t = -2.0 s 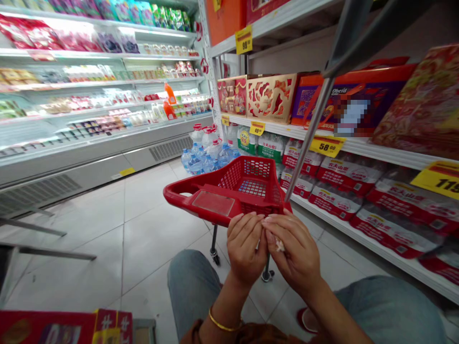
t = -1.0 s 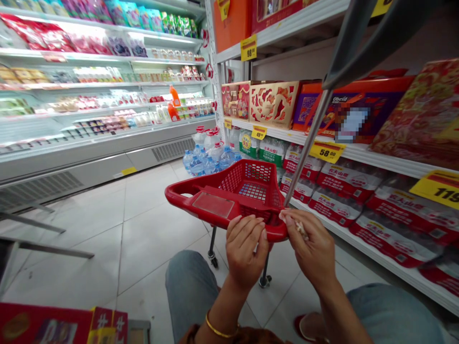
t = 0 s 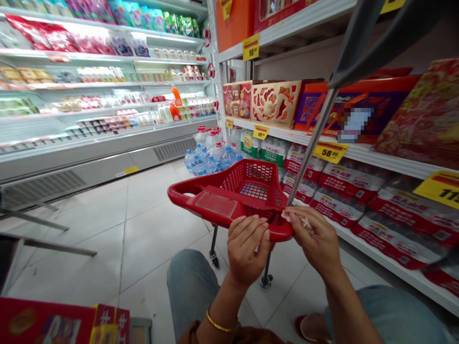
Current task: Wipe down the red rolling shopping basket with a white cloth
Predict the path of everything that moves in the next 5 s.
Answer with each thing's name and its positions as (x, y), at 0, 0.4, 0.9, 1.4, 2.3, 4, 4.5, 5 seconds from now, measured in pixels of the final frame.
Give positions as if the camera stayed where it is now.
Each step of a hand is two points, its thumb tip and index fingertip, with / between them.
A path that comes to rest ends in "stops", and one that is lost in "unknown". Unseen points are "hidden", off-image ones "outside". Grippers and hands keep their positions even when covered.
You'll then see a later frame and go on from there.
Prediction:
red rolling shopping basket: (242, 193) (243, 194) (245, 195) (251, 196) (263, 199) (263, 197) (263, 198) (277, 196)
white cloth: (303, 221) (301, 219) (291, 233) (273, 241) (270, 240) hidden (276, 228) (267, 228)
left hand: (264, 231)/(272, 226) (259, 231)/(268, 227) (242, 229)/(250, 229) (227, 221)/(234, 224) (255, 234)/(262, 227) (269, 239)/(269, 224) (266, 239)/(268, 223) (262, 244)/(263, 213)
right hand: (292, 216)/(285, 214) (290, 214)/(283, 214) (278, 225)/(272, 220) (263, 236)/(259, 223) (267, 235)/(263, 223) unknown

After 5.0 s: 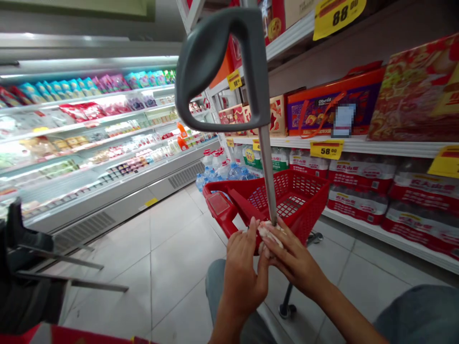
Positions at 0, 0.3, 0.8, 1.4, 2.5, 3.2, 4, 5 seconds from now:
red rolling shopping basket: (269, 204) (279, 203) (284, 204) (286, 203) (283, 200) stops
white cloth: (269, 234) (277, 237) (290, 170) (269, 197) (272, 207) (277, 218) (288, 222) (282, 232)
left hand: (264, 250)/(258, 221) (264, 222)/(275, 204) (257, 168)/(283, 153) (258, 174)/(279, 161) (261, 201)/(275, 194) (269, 216)/(278, 210) (285, 224)/(289, 213) (272, 223)/(281, 215)
right hand: (270, 258)/(263, 240) (281, 249)/(278, 239) (284, 181)/(302, 150) (268, 199)/(269, 179) (269, 207)/(268, 192) (275, 217)/(272, 204) (286, 226)/(284, 209) (279, 239)/(281, 222)

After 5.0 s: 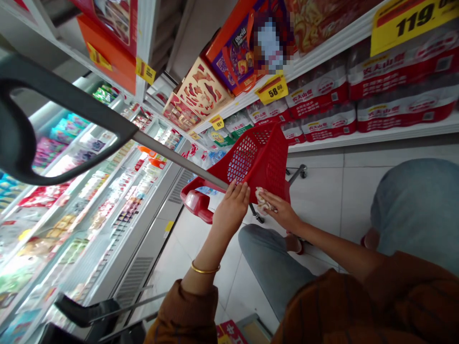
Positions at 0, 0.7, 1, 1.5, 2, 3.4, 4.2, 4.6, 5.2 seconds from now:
red rolling shopping basket: (247, 172) (252, 170) (255, 170) (255, 170) (257, 170) (253, 173) (249, 175) stops
white cloth: (263, 200) (260, 190) (269, 198) (265, 193) (275, 197) (276, 197) (287, 207) (281, 204) (287, 208)
left hand: (246, 201)/(251, 189) (254, 198)/(256, 183) (258, 199)/(260, 186) (261, 199)/(260, 187) (261, 200)/(262, 190) (273, 203)/(273, 195) (276, 206)/(277, 199) stops
right hand: (264, 207)/(259, 192) (259, 197)/(256, 181) (270, 201)/(266, 189) (266, 196)/(262, 186) (275, 201)/(271, 193) (277, 201)/(274, 189) (288, 210)/(285, 200) (281, 206)/(279, 195) (289, 213)/(286, 202)

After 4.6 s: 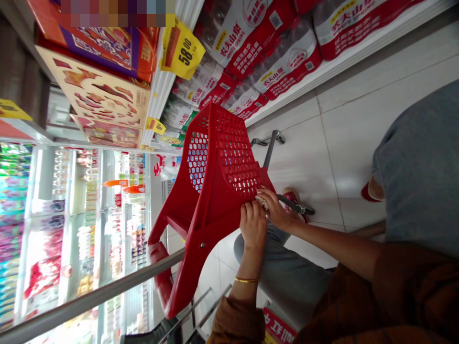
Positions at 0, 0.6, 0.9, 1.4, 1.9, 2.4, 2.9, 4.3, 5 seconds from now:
white cloth: (263, 204) (273, 198) (271, 196) (267, 196) (267, 191) (254, 189) (259, 189) (246, 188) (263, 186)
left hand: (259, 210)/(257, 201) (258, 211)/(257, 201) (260, 210)/(260, 201) (261, 208)/(260, 200) (253, 203)/(252, 194) (250, 202)/(246, 191) (247, 202)/(245, 191) (240, 204)/(239, 191) (239, 204)/(238, 193)
right hand: (263, 205)/(256, 195) (277, 202)/(269, 192) (274, 200)/(268, 190) (272, 202)/(264, 191) (268, 190)/(264, 182) (258, 193)/(249, 183) (263, 193)/(254, 183) (250, 193)/(240, 185) (264, 189)/(259, 179)

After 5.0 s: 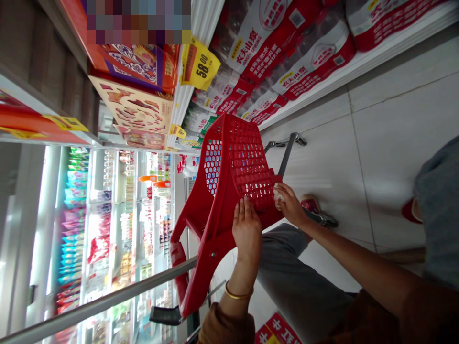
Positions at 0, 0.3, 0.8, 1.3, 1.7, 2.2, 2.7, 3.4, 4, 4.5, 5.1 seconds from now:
red rolling shopping basket: (225, 194) (225, 193) (224, 193) (223, 193) (223, 194) (222, 195) (220, 196) (217, 198) (216, 202) (216, 204) (219, 208)
white cloth: (278, 195) (279, 196) (257, 201) (263, 199) (270, 200) (237, 200) (252, 196) (225, 203) (237, 196) (249, 196) (248, 207)
left hand: (251, 215)/(251, 203) (250, 215)/(252, 202) (246, 215)/(246, 201) (246, 216)/(245, 204) (243, 216)/(244, 204) (238, 217)/(238, 204) (238, 218)/(238, 205) (228, 218)/(225, 203) (227, 209)/(220, 195) (229, 205)/(223, 190) (234, 221)/(231, 204)
right hand: (279, 199)/(273, 188) (279, 202)/(273, 190) (260, 204)/(248, 193) (267, 205)/(255, 197) (276, 203)/(263, 190) (241, 206)/(231, 196) (258, 200)/(246, 192) (226, 207)/(215, 197) (239, 205)/(229, 195) (257, 201)/(242, 189) (255, 213)/(240, 200)

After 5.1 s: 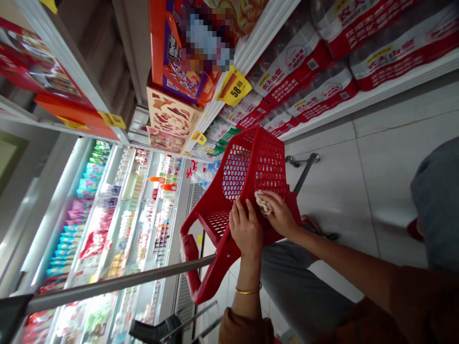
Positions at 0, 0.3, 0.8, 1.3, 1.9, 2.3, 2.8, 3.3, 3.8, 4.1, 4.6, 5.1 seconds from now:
white cloth: (263, 203) (262, 202) (262, 200) (254, 192) (264, 195) (263, 196) (266, 196) (278, 197) (268, 197) (272, 196) (285, 197) (280, 200)
left hand: (250, 212)/(248, 198) (251, 214)/(248, 199) (251, 205)/(247, 190) (253, 205)/(249, 190) (255, 207)/(249, 191) (260, 209)/(257, 191) (263, 210)/(263, 193) (263, 211)/(262, 195) (266, 211)/(267, 194) (271, 211)/(270, 195) (270, 212)/(272, 196) (274, 209)/(273, 196)
right hand: (269, 209)/(257, 195) (268, 209)/(257, 195) (267, 206)/(256, 192) (253, 200)/(245, 189) (265, 204)/(258, 192) (265, 202)/(259, 189) (266, 202)/(260, 192) (278, 198)/(272, 190) (268, 201)/(262, 190) (273, 201)/(267, 191) (285, 192)/(280, 193) (281, 195)/(276, 190)

